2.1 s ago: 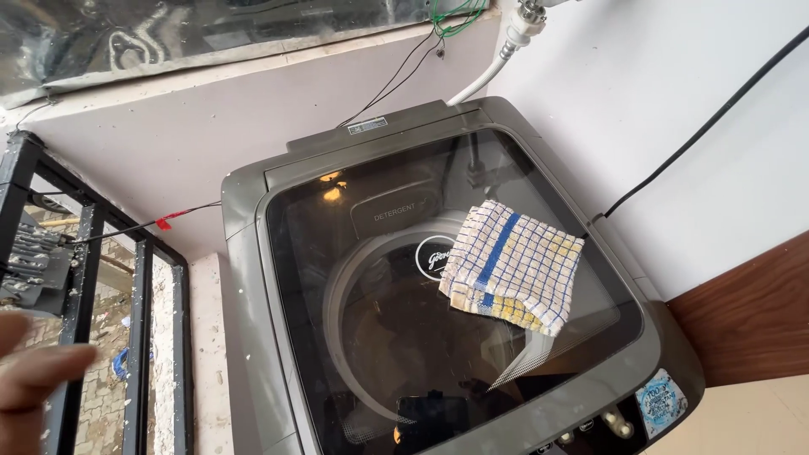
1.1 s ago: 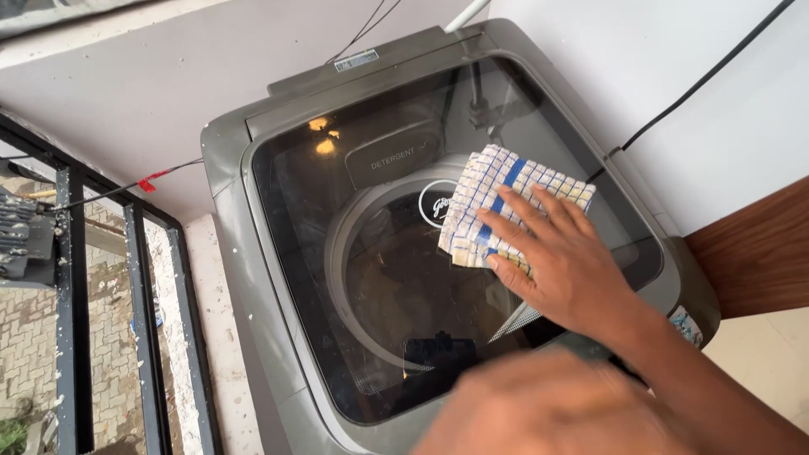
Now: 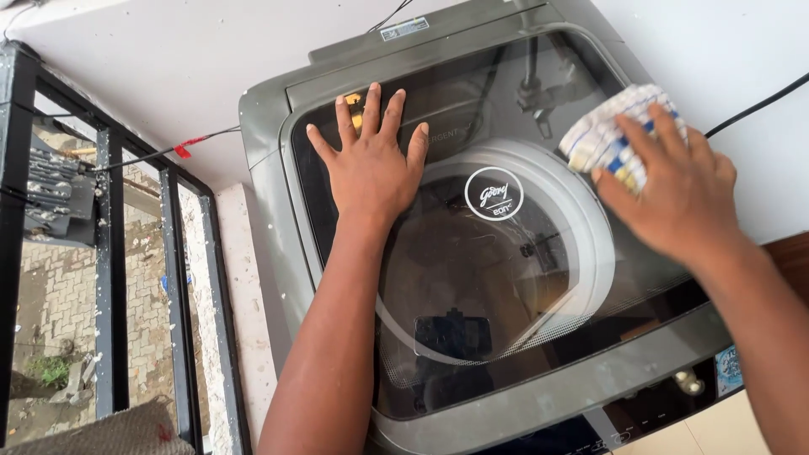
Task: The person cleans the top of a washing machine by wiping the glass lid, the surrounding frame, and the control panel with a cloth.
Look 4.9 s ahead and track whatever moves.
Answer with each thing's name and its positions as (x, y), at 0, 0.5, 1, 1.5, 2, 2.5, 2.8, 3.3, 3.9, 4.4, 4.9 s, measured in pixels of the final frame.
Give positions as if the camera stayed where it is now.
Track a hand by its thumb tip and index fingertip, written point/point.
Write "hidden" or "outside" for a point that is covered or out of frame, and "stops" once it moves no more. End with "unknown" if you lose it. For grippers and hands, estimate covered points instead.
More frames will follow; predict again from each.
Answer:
white and blue checked cloth: (622, 136) (658, 173) (543, 306) (649, 183) (447, 286) (531, 94) (578, 61) (441, 45) (361, 194) (507, 81) (629, 186)
right hand: (599, 183)/(615, 125) (654, 219)/(670, 185) (550, 371)/(533, 301) (635, 230)/(647, 177) (454, 337)/(421, 281) (519, 140)/(520, 88) (560, 101)/(574, 50) (420, 82)/(418, 38) (354, 239)/(322, 193) (515, 114)/(528, 71) (629, 228)/(643, 166)

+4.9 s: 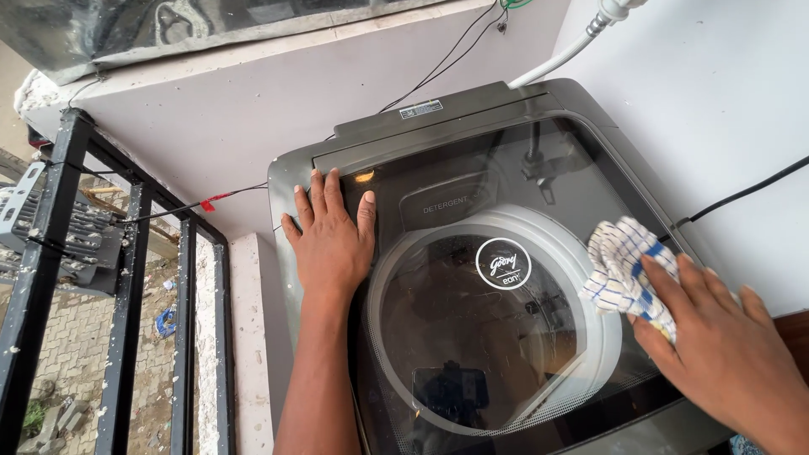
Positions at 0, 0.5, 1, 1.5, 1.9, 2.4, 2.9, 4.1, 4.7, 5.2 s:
white and blue checked cloth: (632, 272) (584, 189) (433, 148) (434, 136) (583, 119) (686, 285) (607, 294) (681, 360) (692, 378) (675, 370)
left hand: (359, 194)/(324, 177) (372, 195)/(335, 176) (354, 184)/(305, 168) (349, 183)/(302, 165) (365, 186)/(324, 169) (374, 180)/(331, 165) (374, 178)/(332, 163) unknown
right hand: (631, 314)/(643, 256) (574, 212)/(599, 162) (423, 170)/(433, 132) (428, 156)/(437, 117) (573, 140)/(602, 108) (676, 308)/(697, 267) (590, 337)/(592, 278) (697, 402)/(667, 345) (688, 409)/(711, 379) (670, 406)/(688, 375)

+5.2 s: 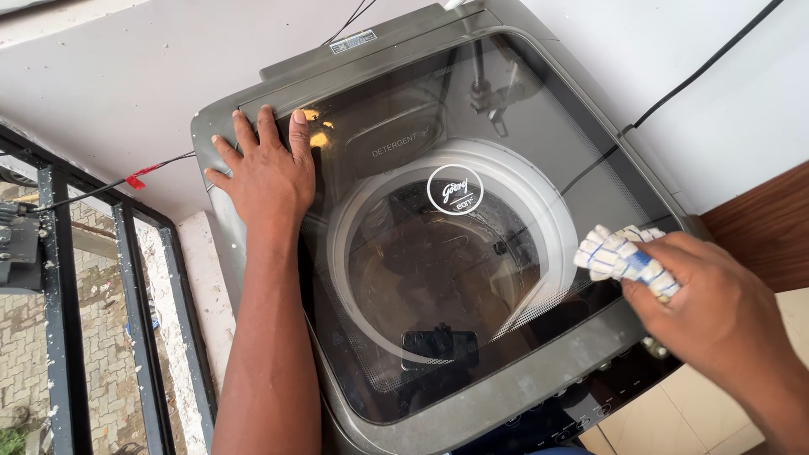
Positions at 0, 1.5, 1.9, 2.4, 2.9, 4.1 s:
white and blue checked cloth: (624, 258) (511, 383) (633, 258) (500, 366) (512, 243) (527, 275)
left hand: (299, 115)/(263, 110) (292, 105)/(258, 117) (292, 106)/(258, 117) (289, 107)/(258, 120) (290, 107)/(257, 120) (412, 114)/(372, 86)
right hand: (622, 291)/(636, 260) (510, 419)/(497, 357) (610, 296)/(624, 250) (508, 397)/(493, 337) (500, 275)/(490, 218) (529, 296)/(528, 250)

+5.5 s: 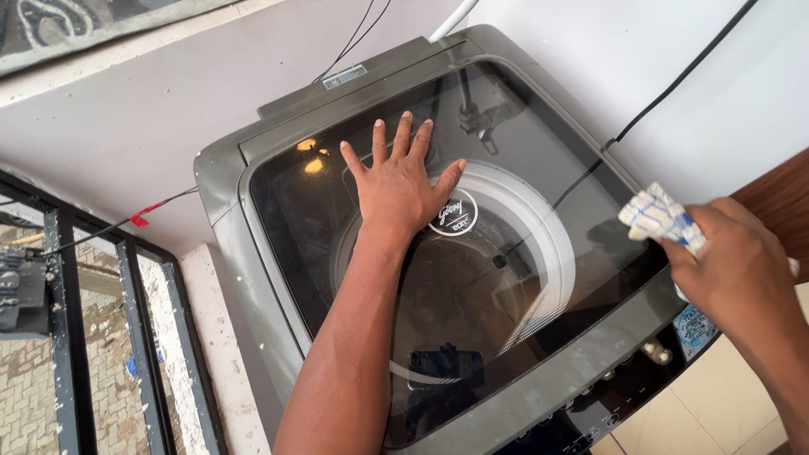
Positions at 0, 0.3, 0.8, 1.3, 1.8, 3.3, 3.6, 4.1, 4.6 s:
white and blue checked cloth: (664, 221) (621, 300) (488, 393) (463, 376) (450, 419) (512, 398) (511, 360) (502, 368) (509, 280)
left hand: (460, 163)/(424, 124) (456, 167)/(419, 123) (443, 153)/(410, 117) unknown
right hand: (666, 245)/(682, 231) (648, 320)/(638, 292) (519, 418)/(472, 375) (485, 409)/(433, 377) (481, 444)/(422, 409) (533, 445)/(469, 405) (542, 384)/(492, 327) (536, 409)/(473, 361) (529, 326)/(479, 280)

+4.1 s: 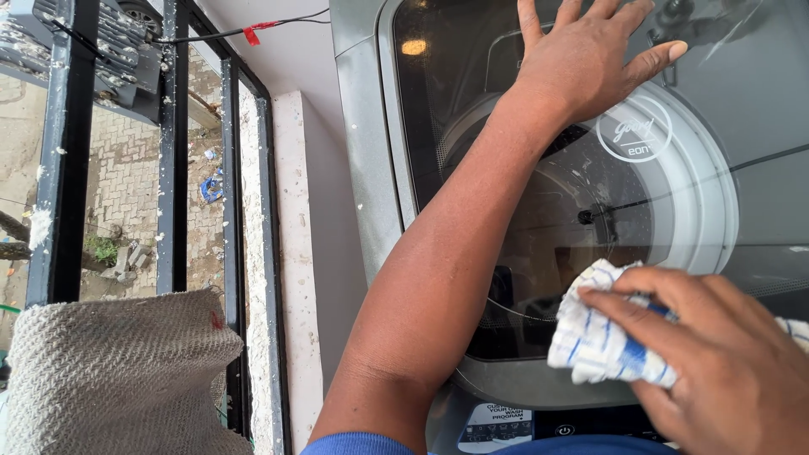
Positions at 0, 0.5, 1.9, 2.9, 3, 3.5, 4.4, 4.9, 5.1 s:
white and blue checked cloth: (619, 329) (694, 240) (735, 282) (685, 274) (755, 257) (598, 336) (621, 279) (745, 245) (698, 258)
left hand: (677, 53)/(646, 4) (676, 54)/(643, 5) (694, 20)/(649, 8) (680, 22)/(652, 11) (686, 16)/(658, 15) (693, 10)/(662, 27) (681, 6)/(656, 28) (660, 11)/(649, 25) (654, 3)/(644, 16)
right hand: (639, 383)/(589, 308) (683, 299)/(658, 225) (701, 329)/(701, 281) (634, 349)/(624, 273) (678, 321)/(696, 247) (576, 432)/(572, 311) (568, 371)/(578, 256) (686, 290)/(721, 253) (665, 288)/(692, 246)

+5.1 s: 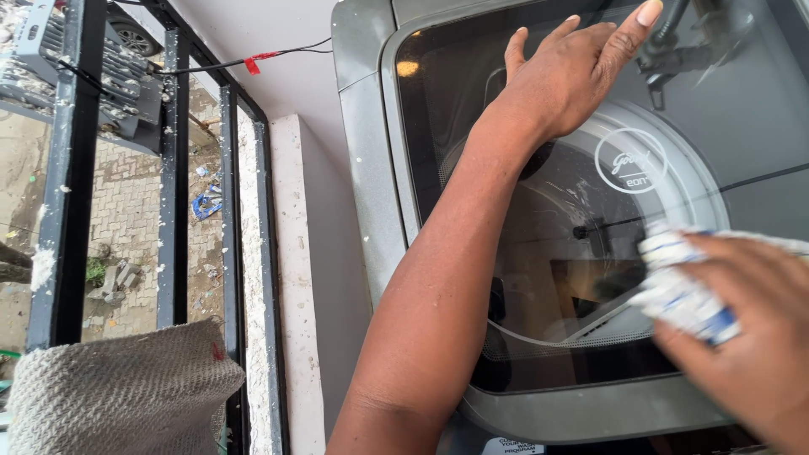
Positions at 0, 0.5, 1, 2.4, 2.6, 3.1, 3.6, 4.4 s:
white and blue checked cloth: (693, 281) (583, 359) (575, 242) (585, 359) (619, 293) (618, 370) (684, 375) (700, 335)
left hand: (641, 37)/(632, 44) (627, 33)/(627, 59) (620, 34)/(637, 26) (613, 27)/(628, 39) (614, 23)/(625, 40) (612, 23)/(622, 44) (622, 15)/(625, 48) (626, 19)/(625, 56)
right hand: (662, 310)/(687, 269) (539, 413)/(534, 391) (547, 303)/(543, 244) (559, 419)/(554, 374) (592, 383)/(574, 331) (595, 439)/(602, 409) (655, 420)/(637, 373) (631, 391)/(658, 308)

